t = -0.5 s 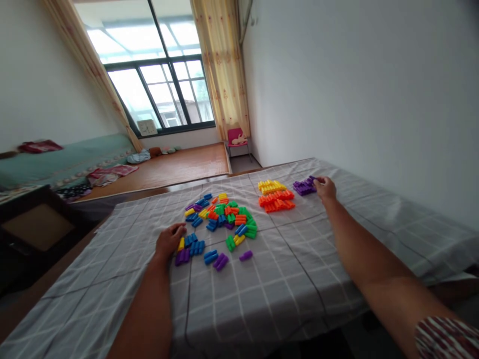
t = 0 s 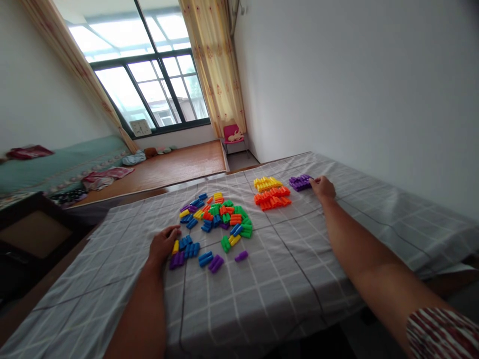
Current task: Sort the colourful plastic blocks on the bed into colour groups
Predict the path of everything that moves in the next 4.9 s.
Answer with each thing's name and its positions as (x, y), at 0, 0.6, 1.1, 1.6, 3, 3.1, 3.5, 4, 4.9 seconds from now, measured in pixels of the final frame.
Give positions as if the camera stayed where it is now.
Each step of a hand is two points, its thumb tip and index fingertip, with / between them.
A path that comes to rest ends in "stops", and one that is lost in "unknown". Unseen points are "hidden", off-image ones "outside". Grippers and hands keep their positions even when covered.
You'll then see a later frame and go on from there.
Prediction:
purple plastic block: (224, 225) (224, 225) (227, 227) (229, 225) (230, 200) (248, 184) (324, 176) (314, 182) (298, 196)
right hand: (310, 180)/(315, 182) (290, 178)/(290, 176) (225, 229)/(228, 225) (229, 229)/(229, 224) (232, 204)/(234, 195) (250, 189)/(252, 181) (319, 180)/(325, 176) (318, 179)/(318, 178) (213, 213)/(205, 209)

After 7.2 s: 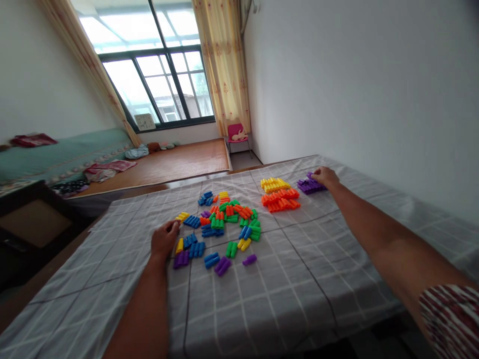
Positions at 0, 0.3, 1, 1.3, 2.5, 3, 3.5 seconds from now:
small purple plastic block: (205, 214) (205, 214) (205, 214) (205, 213) (327, 180) (325, 183) hidden
right hand: (312, 176)/(314, 175) (311, 179)/(315, 180) (209, 213)/(206, 211) (206, 219)/(202, 214) (321, 179)/(326, 181) (335, 176)/(334, 177) (294, 181)/(291, 177)

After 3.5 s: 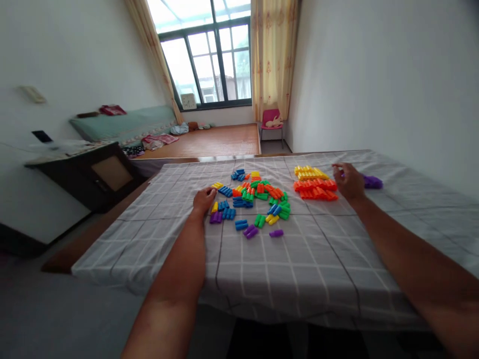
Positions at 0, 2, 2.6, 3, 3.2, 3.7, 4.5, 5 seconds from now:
purple three-peg block: (216, 217) (346, 179) hidden hidden hidden hidden hidden hidden
purple two-peg block: (251, 231) (251, 231) (251, 231) (255, 223) (308, 167) (366, 177) hidden hidden
purple single-peg block: (277, 233) (277, 233) (277, 233) (277, 233) (277, 233) (277, 233) (275, 233) (311, 170)
blue two-peg block: (241, 225) (241, 225) (241, 225) (242, 229) (245, 237) stops
right hand: (336, 169)/(332, 165) (356, 181)/(347, 174) (264, 208)/(260, 206) (259, 225)/(252, 221) (307, 172)/(303, 168) (366, 176)/(370, 178) (284, 239)/(274, 231) (315, 174)/(309, 172)

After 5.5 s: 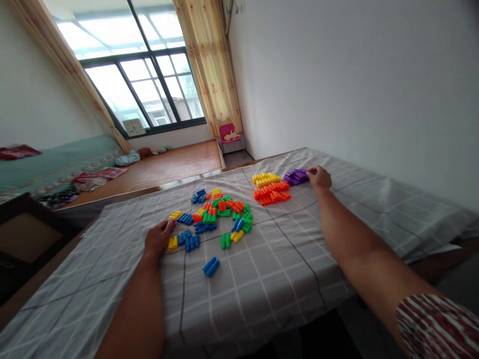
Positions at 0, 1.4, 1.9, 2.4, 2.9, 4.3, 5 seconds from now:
orange plastic block: (238, 207) (238, 207) (238, 207) (235, 206) (260, 193) hidden hidden
left hand: (174, 222)/(175, 223) (174, 221)/(175, 223) (175, 222)/(177, 224) (174, 223)/(178, 225) (178, 225)/(179, 225) (171, 234)/(177, 230) (169, 233)/(173, 229)
right hand: (309, 173)/(311, 171) (302, 176)/(295, 172) (273, 181)/(266, 177) (233, 214)/(228, 205) (261, 191)/(262, 189) (255, 202)/(252, 199) (268, 194)/(268, 190)

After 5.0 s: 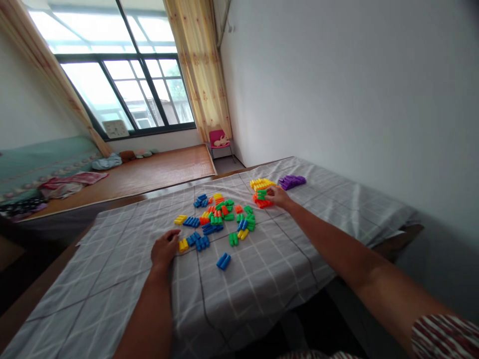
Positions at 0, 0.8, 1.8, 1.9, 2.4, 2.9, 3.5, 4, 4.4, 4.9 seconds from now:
green plastic block: (262, 194) (303, 193) (306, 197) stops
green plastic block: hidden hidden hidden hidden hidden hidden (237, 199) (327, 196) (319, 196) (314, 195)
left hand: (175, 236)/(177, 233) (168, 243)/(169, 243) (173, 245)/(170, 241) (173, 245)/(171, 241) (170, 248)/(171, 242) (170, 249)/(173, 243) (166, 247)/(171, 243) (170, 245)/(171, 241) (173, 247)/(172, 242) (174, 248)/(173, 242)
right hand: (265, 197)/(265, 193) (297, 198)/(300, 192) (341, 189)/(340, 191) (319, 187)/(318, 187) (212, 230)/(210, 225) (241, 204)/(243, 201) (238, 202)/(238, 197) (321, 189)/(321, 184) (319, 197)/(312, 192) (313, 193)/(305, 183)

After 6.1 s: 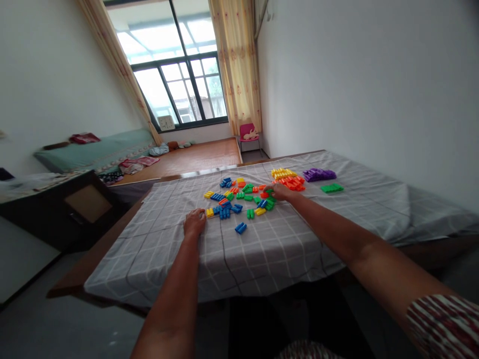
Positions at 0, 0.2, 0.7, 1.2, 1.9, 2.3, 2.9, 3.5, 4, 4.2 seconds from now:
green plastic block: (269, 190) (269, 189) (317, 170) (342, 184) (347, 184) stops
green plastic block: (270, 202) (270, 202) (270, 202) (270, 202) (270, 202) (280, 195) (317, 188) stops
right hand: (272, 196)/(264, 194) (271, 193)/(264, 188) (318, 170)/(321, 170) (347, 183)/(348, 184) (277, 192)/(274, 189) (282, 198)/(282, 193) (317, 191)/(320, 189) (320, 190)/(325, 188) (299, 194)/(296, 190) (268, 202)/(261, 199)

